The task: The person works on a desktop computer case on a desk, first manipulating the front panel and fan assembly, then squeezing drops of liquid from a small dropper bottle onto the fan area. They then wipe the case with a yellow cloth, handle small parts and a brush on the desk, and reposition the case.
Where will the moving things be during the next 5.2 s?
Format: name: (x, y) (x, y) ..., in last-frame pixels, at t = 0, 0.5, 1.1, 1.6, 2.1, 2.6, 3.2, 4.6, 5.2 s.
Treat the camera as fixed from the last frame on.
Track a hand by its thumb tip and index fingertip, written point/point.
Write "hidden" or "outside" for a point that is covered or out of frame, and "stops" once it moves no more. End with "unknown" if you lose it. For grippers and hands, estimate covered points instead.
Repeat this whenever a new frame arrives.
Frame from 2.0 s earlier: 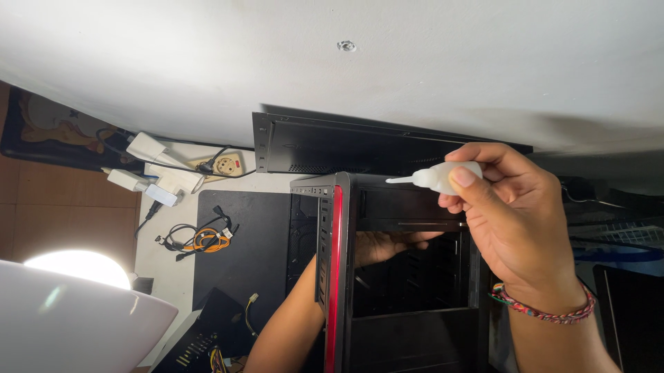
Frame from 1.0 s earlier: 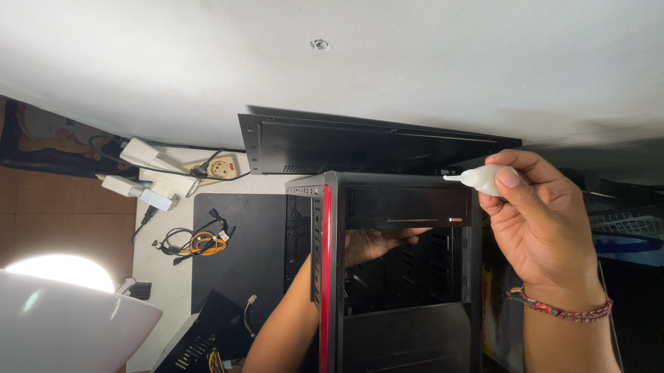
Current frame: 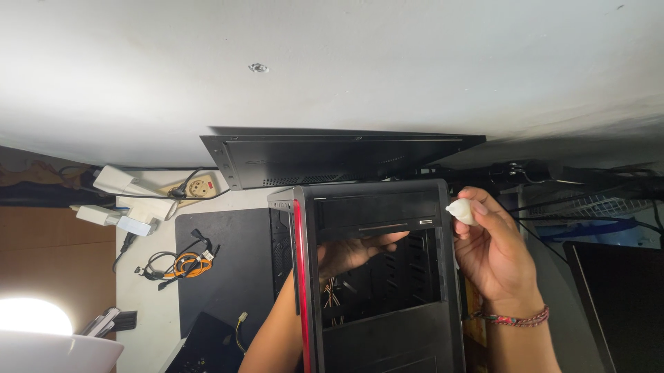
small white dropper bottle: (461, 210) (472, 202) (478, 207) (486, 209) (486, 210) (484, 209) (429, 213) (378, 206) (389, 206)
left hand: (334, 235)/(386, 223) (332, 239)/(382, 224) (316, 248)/(372, 219) (319, 243)/(376, 204) (315, 247)/(374, 215) (327, 220)/(375, 204) (326, 237)/(380, 217) (338, 211)/(381, 216) (331, 218)/(379, 207)
right hand: (479, 206)/(464, 196) (492, 197)/(481, 187) (492, 203)/(486, 191) (494, 207)/(495, 190) (493, 208)/(496, 192) (491, 207)/(494, 191) (434, 210)/(433, 191) (382, 206)/(381, 185) (392, 206)/(392, 184)

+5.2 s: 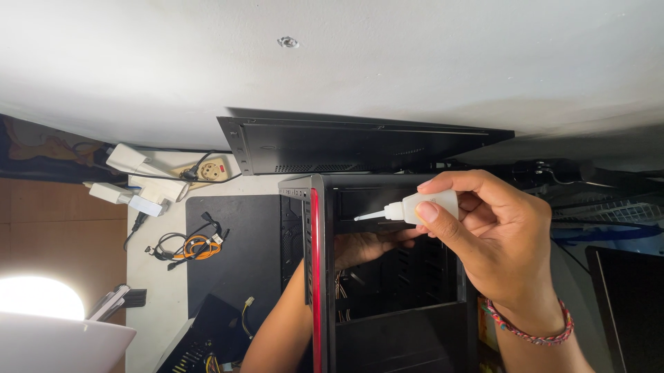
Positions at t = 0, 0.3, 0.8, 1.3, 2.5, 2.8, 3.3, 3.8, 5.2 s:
small white dropper bottle: (422, 207) (431, 208) (450, 212) (441, 211) (471, 203) (488, 202) (502, 214) (499, 214) (414, 238)
left hand: (353, 213)/(403, 204) (346, 218)/(404, 209) (352, 213)/(405, 213) (354, 213)/(405, 211) (340, 222)/(400, 205) (336, 239)/(392, 216) (330, 231)/(350, 228) (329, 230)/(356, 230) unknown
right hand: (426, 207)/(426, 183) (435, 207)/(436, 186) (454, 211)/(454, 190) (445, 211)/(446, 190) (480, 204)/(480, 189) (503, 201)/(501, 189) (521, 216)/(511, 205) (530, 230)/(529, 207) (430, 245)/(438, 240)

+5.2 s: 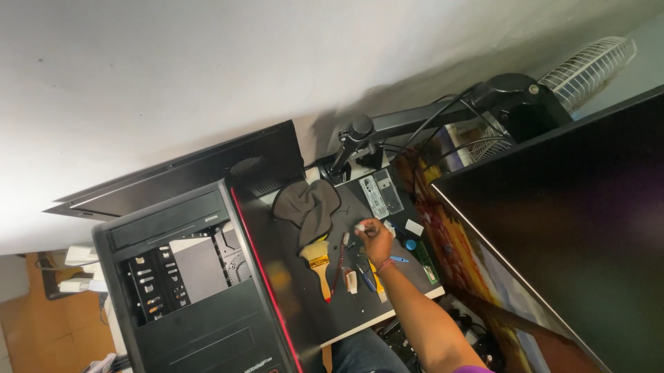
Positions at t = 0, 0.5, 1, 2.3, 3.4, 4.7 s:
small white dropper bottle: (360, 228) (359, 229) (348, 252) stops
crumpled white tissue: hidden hidden outside outside hidden (380, 280)
right hand: (355, 231)/(360, 224) (356, 236)/(362, 223) (370, 250)/(379, 243) outside (373, 293)/(377, 281) (368, 268)/(362, 260)

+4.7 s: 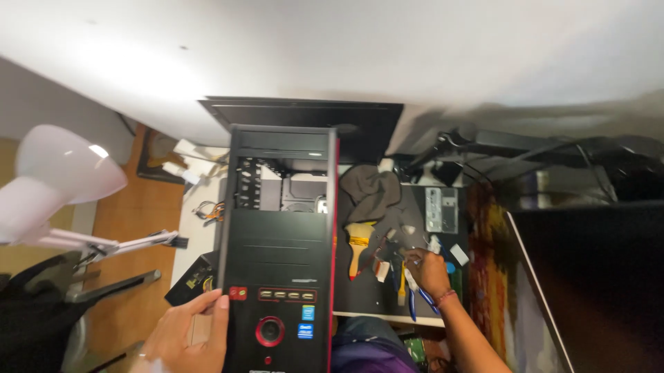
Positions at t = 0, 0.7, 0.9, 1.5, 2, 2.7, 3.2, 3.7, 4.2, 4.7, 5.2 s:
yellow and grey cloth: (369, 191) (369, 191) (369, 191) (369, 191) (369, 191) (386, 197) (386, 249) (435, 276) (421, 249) (425, 247) (418, 268)
crumpled white tissue: (412, 279) (421, 295) stops
left hand: (223, 297)/(216, 292) (206, 303)/(185, 275) (183, 302)/(183, 276) (146, 273)/(162, 254) (163, 273)/(145, 252) (217, 281)/(197, 259) (334, 271)/(317, 178) (395, 287)/(413, 255) (422, 238)/(422, 226) (408, 225)/(406, 223) (388, 226)/(372, 215)
right hand: (408, 261)/(407, 252) (263, 186)/(255, 208) (249, 197)/(221, 210) (227, 192)/(218, 169) (402, 182)/(394, 195) (390, 200)/(391, 190) (421, 260)/(402, 232) (534, 304)/(543, 243) (407, 288)/(401, 250) (485, 258)/(474, 238) (469, 279)/(463, 254)

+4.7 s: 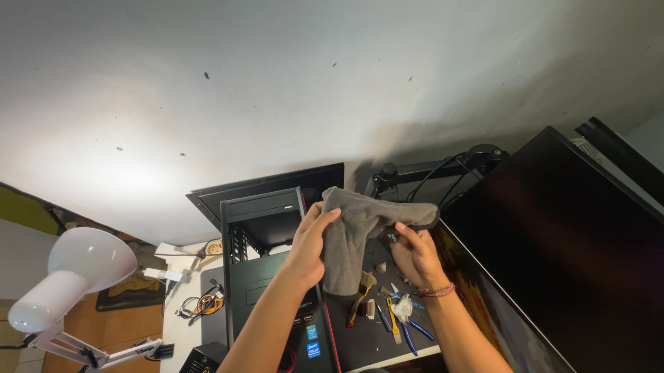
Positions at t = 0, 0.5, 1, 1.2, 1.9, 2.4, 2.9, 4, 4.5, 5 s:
yellow and grey cloth: (358, 228) (360, 245) (391, 254) (393, 251) (399, 256) (373, 275) (275, 248) (198, 204) (229, 149) (252, 170)
left hand: (336, 210)/(337, 211) (326, 216)/(315, 215) (312, 257)/(323, 248) (298, 266)/(298, 258) (375, 238)/(389, 224) (337, 272)/(360, 254) (233, 278)/(203, 251) (222, 288)/(194, 257) (222, 286)/(191, 254) (227, 290)/(196, 257)
right hand: (401, 226)/(392, 217) (397, 243)/(390, 231) (428, 231)/(431, 232) (442, 227)/(438, 206) (437, 244)/(415, 231) (385, 279)/(376, 247) (292, 208)/(271, 205) (242, 209)/(224, 204) (246, 193)/(229, 188) (269, 211)/(254, 199)

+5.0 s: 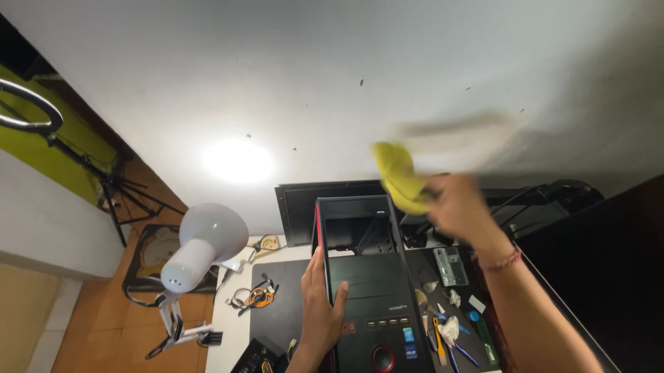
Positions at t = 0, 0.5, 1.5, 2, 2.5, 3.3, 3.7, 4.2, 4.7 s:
yellow and grey cloth: (402, 178) (345, 205) (427, 205) (421, 238) (408, 180) stops
left hand: (344, 289)/(317, 252) (345, 289)/(316, 254) (345, 286)/(318, 252) (361, 280)/(340, 252) (373, 227)/(364, 219) (374, 210)/(355, 201) stops
right hand: (408, 219)/(391, 205) (381, 202)/(350, 198) (438, 188)/(419, 177) (421, 248)/(428, 235) (383, 197)/(379, 185) (371, 198)/(366, 187) stops

